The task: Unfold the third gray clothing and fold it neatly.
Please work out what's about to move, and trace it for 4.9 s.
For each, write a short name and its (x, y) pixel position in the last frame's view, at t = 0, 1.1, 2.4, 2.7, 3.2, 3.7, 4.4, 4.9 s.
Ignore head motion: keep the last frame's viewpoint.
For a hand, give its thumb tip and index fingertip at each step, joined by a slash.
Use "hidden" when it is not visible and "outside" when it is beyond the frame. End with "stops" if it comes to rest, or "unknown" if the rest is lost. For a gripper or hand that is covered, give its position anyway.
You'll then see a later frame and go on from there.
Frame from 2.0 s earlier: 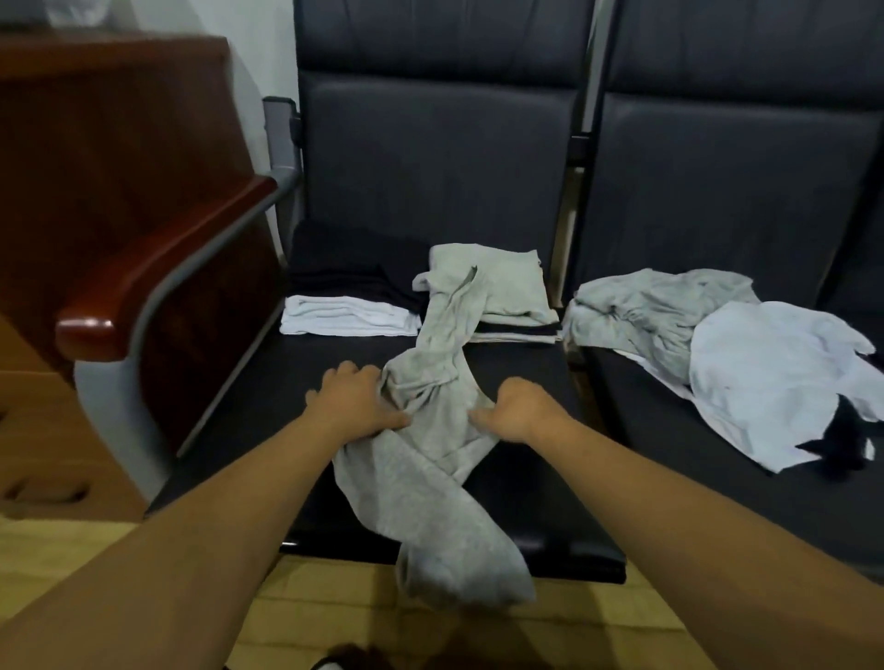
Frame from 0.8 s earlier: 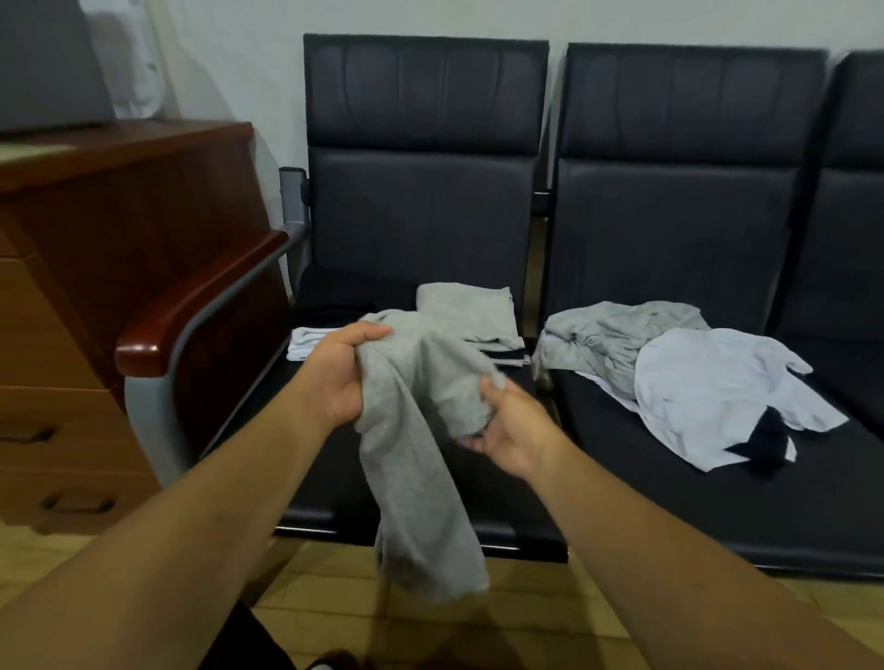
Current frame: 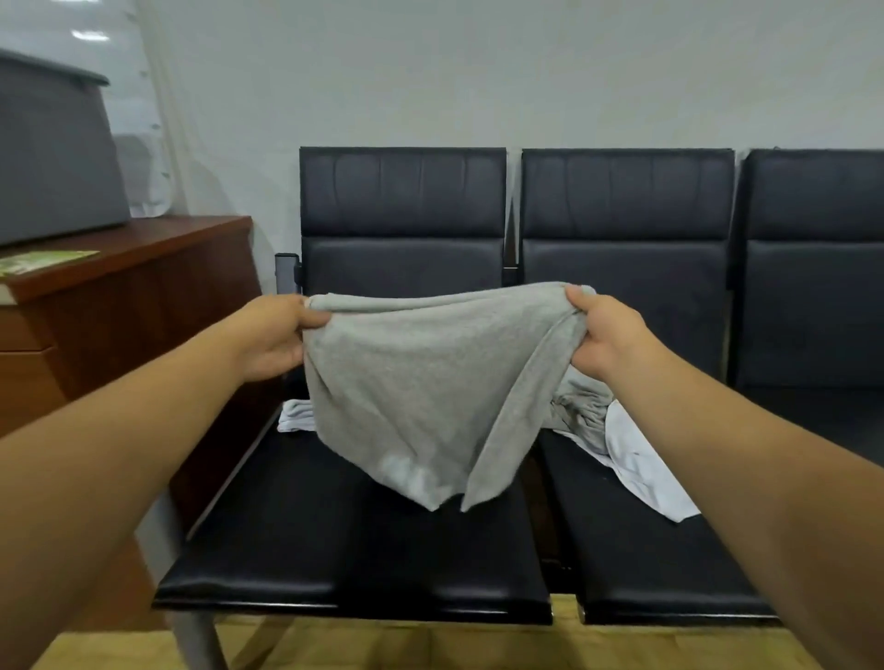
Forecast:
gray cloth: (435, 380) (424, 382) (400, 411) (401, 355) (385, 410) (400, 455) (408, 502) (413, 481)
left hand: (328, 323)/(343, 311) (274, 254)/(273, 245) (269, 292)/(276, 285) (269, 235)/(265, 223) (242, 352)/(247, 355) (241, 458)/(247, 465) (266, 445)/(273, 454) (302, 428)/(295, 439)
right hand: (557, 295)/(552, 298) (582, 307)/(561, 291) (530, 328)/(520, 324) (532, 267)/(526, 258) (554, 397)/(550, 391) (558, 450)/(565, 443) (536, 450)/(532, 454) (527, 444)/(531, 444)

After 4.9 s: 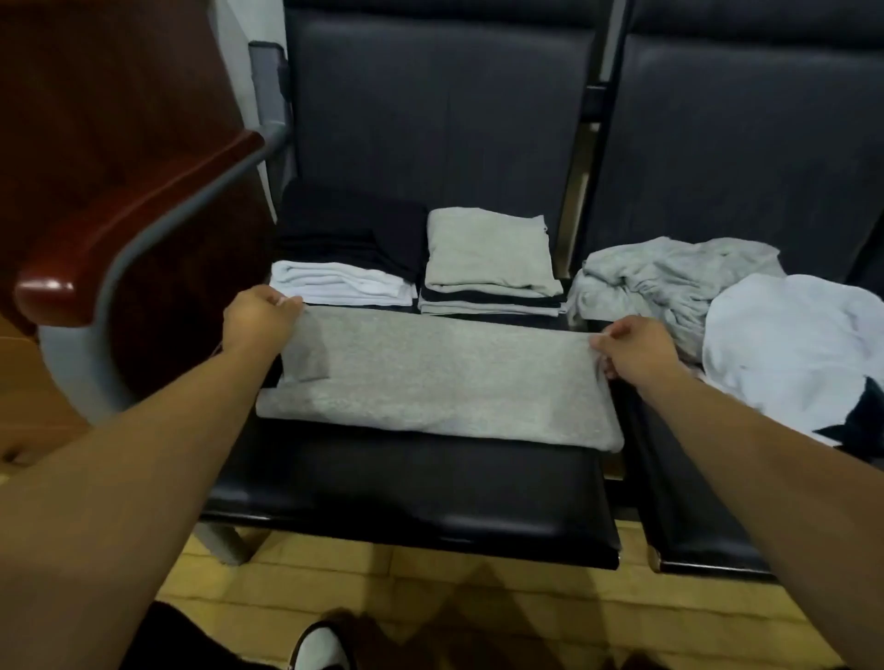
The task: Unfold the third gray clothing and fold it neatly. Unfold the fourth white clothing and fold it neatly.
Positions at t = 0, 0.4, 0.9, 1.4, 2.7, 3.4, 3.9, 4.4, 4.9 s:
gray cloth: (442, 376) (434, 381) (426, 383) (410, 406) (483, 342) (496, 225) (492, 242) (478, 242) (478, 242)
white cloth: (801, 348) (801, 348) (801, 348) (801, 348) (801, 348) (801, 348) (801, 348) (801, 348) (860, 339)
left hand: (296, 299)/(289, 312) (329, 327)/(278, 335) (337, 368)/(310, 360) (393, 319)/(384, 326) (472, 286)/(491, 295) (450, 210)/(454, 197) (469, 243)/(442, 222) (619, 281)/(610, 288) (743, 337)/(723, 335)
right hand: (593, 341)/(600, 342) (542, 353)/(550, 331) (442, 432)/(434, 387) (444, 355)/(416, 377) (552, 323)/(498, 348) (532, 208)/(532, 211) (529, 259)/(539, 246) (722, 302)/(718, 297) (810, 384)/(800, 382)

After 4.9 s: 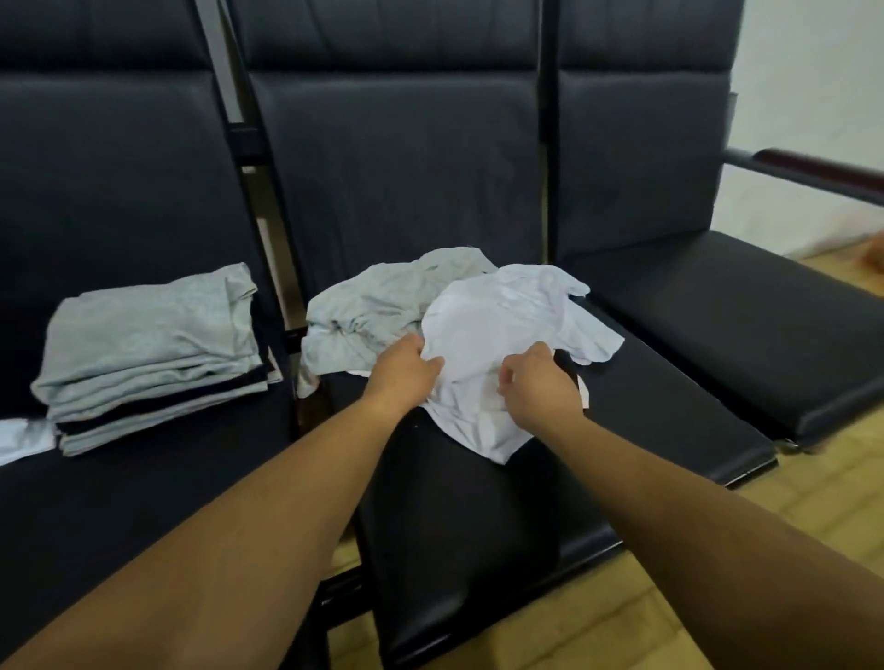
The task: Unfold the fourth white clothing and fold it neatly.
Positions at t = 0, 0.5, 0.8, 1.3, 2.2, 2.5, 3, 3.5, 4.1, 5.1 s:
white cloth: (497, 338) (537, 245) (529, 270) (419, 348) (229, 356) (232, 399) (123, 416) (11, 612) (97, 462) (108, 483)
left hand: (441, 353)/(430, 354) (478, 241)/(489, 224) (561, 301)/(520, 205) (336, 37)/(353, 73) (11, 393)/(46, 389) outside outside unknown
right hand: (510, 376)/(507, 375) (602, 142)/(599, 146) outside outside/(407, 147) outside/(42, 94) outside/(44, 138) (87, 309)/(89, 328) outside outside outside/(46, 379)

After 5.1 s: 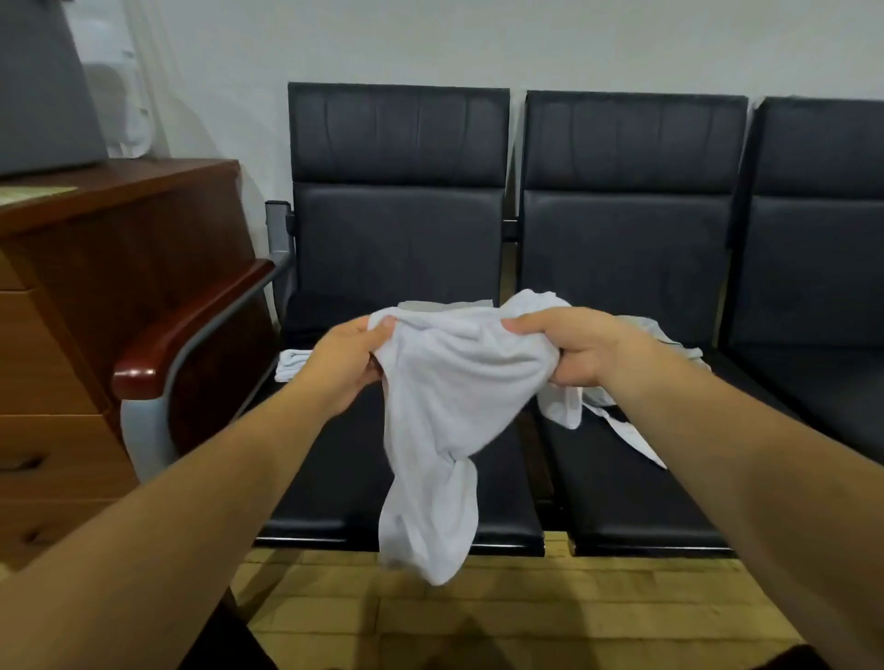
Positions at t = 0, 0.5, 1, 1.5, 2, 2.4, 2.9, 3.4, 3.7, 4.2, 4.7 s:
white cloth: (449, 394) (392, 341) (428, 331) (414, 383) (347, 400) (374, 421) (375, 426) (389, 385) (386, 333) (390, 313) (392, 432)
left hand: (387, 318)/(402, 318) (295, 188)/(299, 180) (250, 219)/(257, 218) (268, 252)/(273, 244) (289, 262)/(291, 254) (313, 354)/(320, 348) (309, 361)/(316, 356) (274, 272)/(277, 263) (261, 191)/(254, 186) (230, 274)/(235, 272) (236, 429)/(232, 431)
right hand: (497, 331)/(499, 328) (555, 219)/(554, 210) (576, 227)/(570, 219) (555, 268)/(552, 264) (524, 295)/(521, 290) (446, 383)/(466, 383) (432, 365)/(437, 362) (491, 272)/(497, 260) (513, 224)/(514, 213) (541, 280)/(546, 276) (531, 411)/(533, 415)

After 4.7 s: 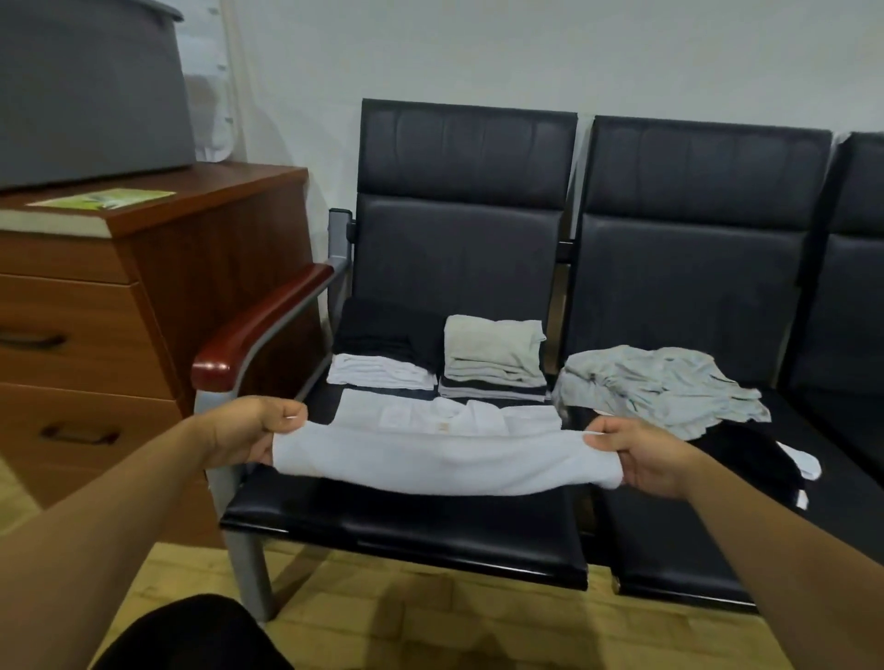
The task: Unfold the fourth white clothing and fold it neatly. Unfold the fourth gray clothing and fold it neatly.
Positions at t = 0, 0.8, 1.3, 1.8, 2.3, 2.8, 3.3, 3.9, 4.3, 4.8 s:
white cloth: (446, 449) (450, 456) (443, 455) (439, 452) (452, 457) (486, 474) (496, 469) (496, 389) (492, 327) (498, 340)
left hand: (300, 430)/(298, 432) (339, 385)/(335, 391) (356, 400)/(331, 405) (355, 417)/(332, 406) (461, 378)/(452, 380) (482, 406)/(479, 419) (492, 435)/(476, 438) (474, 359)/(483, 360) (465, 305)/(463, 303) (472, 343)/(460, 330)
right hand: (584, 442)/(586, 446) (573, 419)/(573, 422) (540, 431)/(550, 413) (462, 461)/(459, 438) (502, 409)/(469, 431) (507, 441)/(516, 440) (532, 460)/(531, 465) (520, 369)/(512, 378) (514, 313)/(522, 316) (555, 362)/(555, 355)

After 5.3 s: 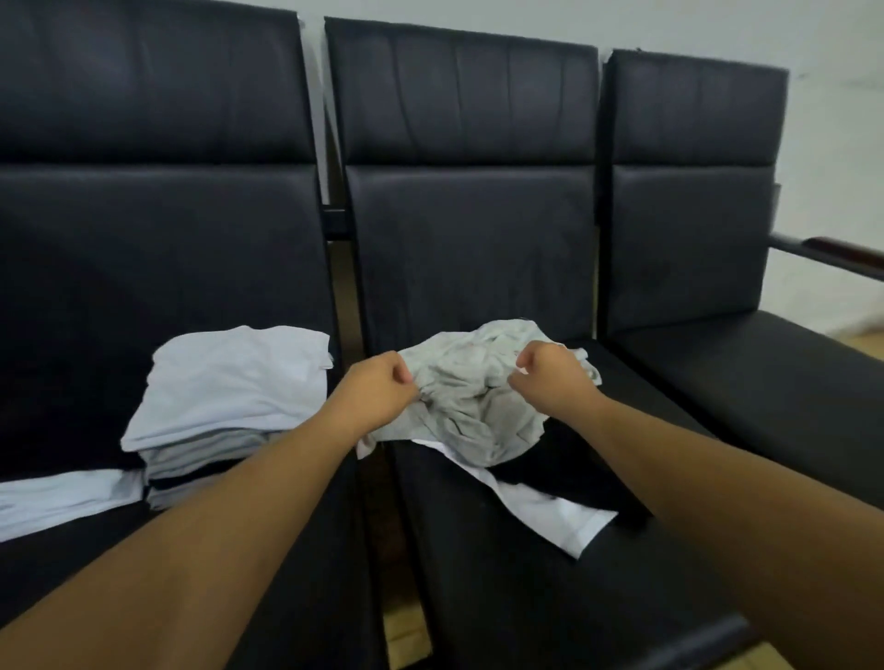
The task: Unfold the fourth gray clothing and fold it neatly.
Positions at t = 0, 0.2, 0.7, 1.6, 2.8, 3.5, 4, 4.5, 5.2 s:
gray cloth: (472, 390) (473, 392) (472, 375) (327, 516) (66, 620) (199, 668) outside (91, 633) (74, 650)
left hand: (416, 387)/(410, 384) (426, 386)/(420, 360) (436, 315)/(443, 323) (203, 67)/(204, 130) outside outside/(91, 583) (140, 605)/(160, 590) outside/(14, 592) outside/(17, 537)
right hand: (518, 378)/(521, 370) (478, 369)/(484, 339) (509, 302)/(506, 310) (359, 1)/(445, 150) (322, 484)/(316, 454) (255, 501)/(287, 502) (322, 554)/(345, 535) (228, 542)/(266, 529) (246, 509)/(204, 516)

